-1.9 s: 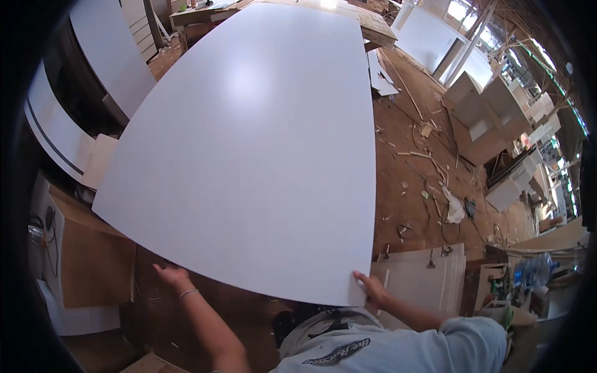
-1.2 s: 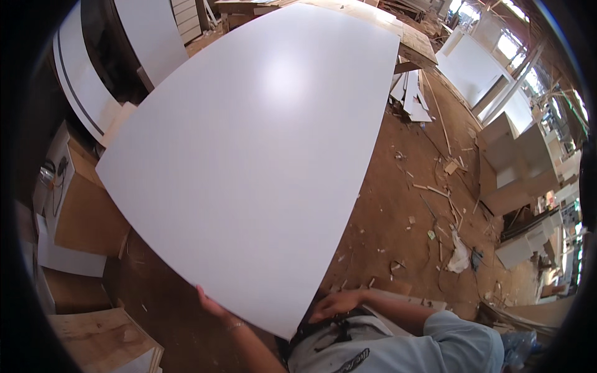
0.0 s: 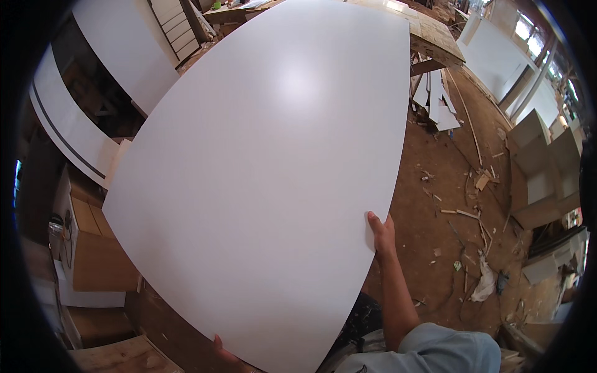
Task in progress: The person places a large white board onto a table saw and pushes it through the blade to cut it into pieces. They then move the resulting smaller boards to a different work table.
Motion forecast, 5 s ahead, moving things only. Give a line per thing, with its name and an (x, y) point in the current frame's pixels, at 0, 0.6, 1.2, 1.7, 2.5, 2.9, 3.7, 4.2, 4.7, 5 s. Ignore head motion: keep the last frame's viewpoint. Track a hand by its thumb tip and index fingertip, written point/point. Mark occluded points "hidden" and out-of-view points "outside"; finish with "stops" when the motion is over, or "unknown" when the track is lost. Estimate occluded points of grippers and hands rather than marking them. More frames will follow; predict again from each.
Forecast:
large white board: (272, 159) (269, 152) (275, 143) (283, 136) (292, 125) (299, 116) (320, 90) (317, 80) (292, 78) (290, 61)
right hand: (371, 212)/(371, 205) (360, 210)/(364, 201) (364, 196)/(366, 192) (369, 183)/(370, 181) (375, 164)/(374, 163) (379, 147)/(378, 147) (391, 102)/(388, 106) (367, 201)/(359, 204) (380, 199)/(378, 214) (379, 202)/(383, 220)

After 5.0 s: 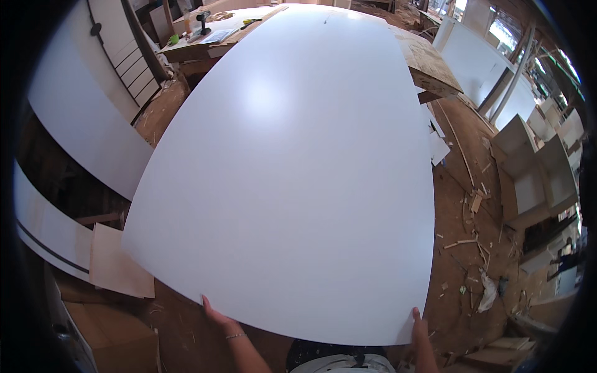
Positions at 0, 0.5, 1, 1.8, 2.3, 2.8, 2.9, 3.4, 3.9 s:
large white board: (294, 149) (310, 136) (320, 98) (324, 68) (324, 54) (329, 42) (331, 40) (334, 30) (334, 24)
left hand: (201, 296)/(210, 281) (206, 267)/(215, 255) (224, 206)/(231, 199) (255, 129)/(260, 129) (275, 94)/(278, 96) (286, 71)/(288, 75) (288, 66)/(291, 69) (295, 55)/(298, 57) (301, 48)/(304, 50)
right hand: (415, 309)/(415, 314) (424, 282)/(426, 293) (428, 219)/(429, 234) (424, 154)/(428, 170) (419, 118)/(425, 132) (412, 93)/(417, 110) (412, 91)/(416, 107) (406, 75)/(411, 89) (412, 69)/(415, 77)

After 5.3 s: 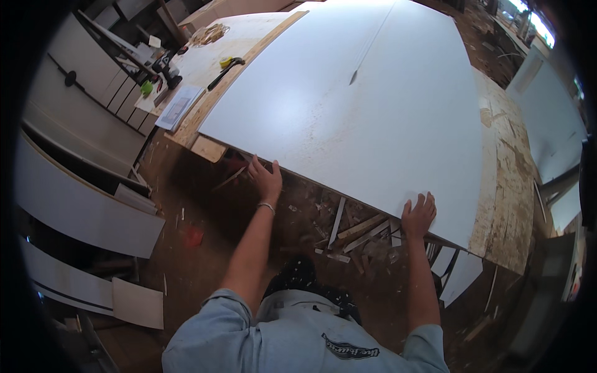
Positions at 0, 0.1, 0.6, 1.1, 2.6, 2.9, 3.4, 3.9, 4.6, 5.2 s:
large white board: (359, 93) (354, 89) (362, 76) (380, 80) (386, 52) (389, 50) (388, 47) hidden hidden hidden
long white cut panel: hidden hidden hidden hidden hidden hidden hidden (337, 28) (337, 10) outside
long white cut panel: hidden hidden hidden hidden hidden hidden hidden (426, 59) (435, 40) (435, 41)
left hand: (274, 161)/(254, 155) (261, 156)/(246, 147) (252, 140)/(248, 129) (260, 124)/(256, 115) (294, 76)/(290, 70) (297, 71)/(293, 65) (301, 67)/(297, 61) (310, 60)/(305, 55) (325, 43)/(323, 33) (304, 17)/(307, 15)
right hand: (410, 202)/(421, 196) (392, 203)/(406, 194) (368, 213)/(380, 189) (374, 190)/(386, 169) (395, 127)/(405, 106) (396, 119)/(406, 101) (398, 113)/(407, 95) (426, 89)/(426, 72) (448, 49)/(447, 37) (443, 51)/(442, 44)

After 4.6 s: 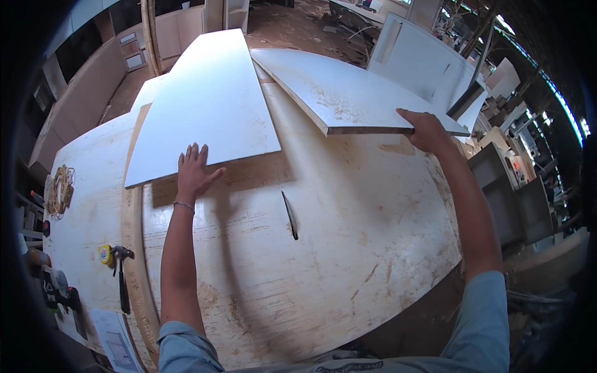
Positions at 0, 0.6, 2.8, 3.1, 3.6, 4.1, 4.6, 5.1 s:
long white cut panel: (210, 98) (196, 90) (168, 229) (157, 239) stops
long white cut panel: (345, 89) (348, 90) (383, 171) stops
left hand: (218, 166)/(204, 147) (171, 141)/(174, 134) outside outside outside outside outside outside
right hand: (407, 131)/(399, 110) (401, 136)/(394, 122) (401, 280)/(398, 277) (389, 271)/(386, 269) (370, 289)/(368, 289) (363, 339)/(364, 336) outside outside

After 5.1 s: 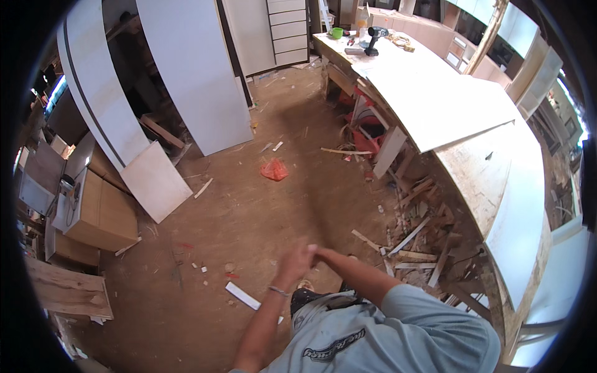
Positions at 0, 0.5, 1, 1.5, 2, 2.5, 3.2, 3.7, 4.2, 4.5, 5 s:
left hand: (309, 253)/(303, 244) (324, 222)/(323, 214) (359, 162)/(356, 163) (334, 133)/(333, 135) (339, 72)/(340, 81) (356, 55)/(361, 59) (359, 53)/(356, 58) (366, 60)/(368, 69) (363, 58)/(365, 67) (360, 56)/(362, 63) (353, 41)/(353, 47)
right hand: (294, 264)/(295, 264) (311, 229)/(313, 231) (326, 171)/(324, 176) (318, 156)/(317, 159) (325, 76)/(323, 78) (415, 81)/(415, 82) (411, 93)/(415, 96) (399, 84)/(408, 89) stops

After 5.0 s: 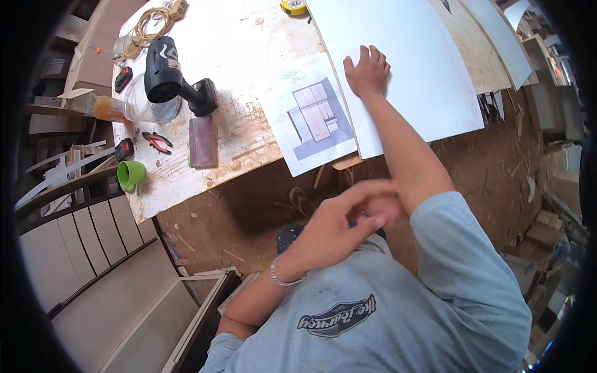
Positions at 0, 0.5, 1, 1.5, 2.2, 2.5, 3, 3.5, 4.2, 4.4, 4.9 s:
left hand: (391, 205)/(393, 202) outside (303, 311)/(331, 303) (253, 247)/(253, 236) (294, 276)/(293, 247) (258, 231)/(255, 217) (221, 143)/(182, 149) (216, 148)/(188, 150) (210, 148)/(187, 149) stops
right hand: (349, 59)/(365, 47) (347, 56)/(363, 44) (352, 57)/(367, 47) (353, 57)/(366, 48) (373, 94)/(376, 73) (393, 84)/(404, 72) (390, 82)/(400, 69) (398, 88)/(399, 73) (402, 87)/(403, 75) (405, 85)/(409, 74) (407, 83)/(412, 74)

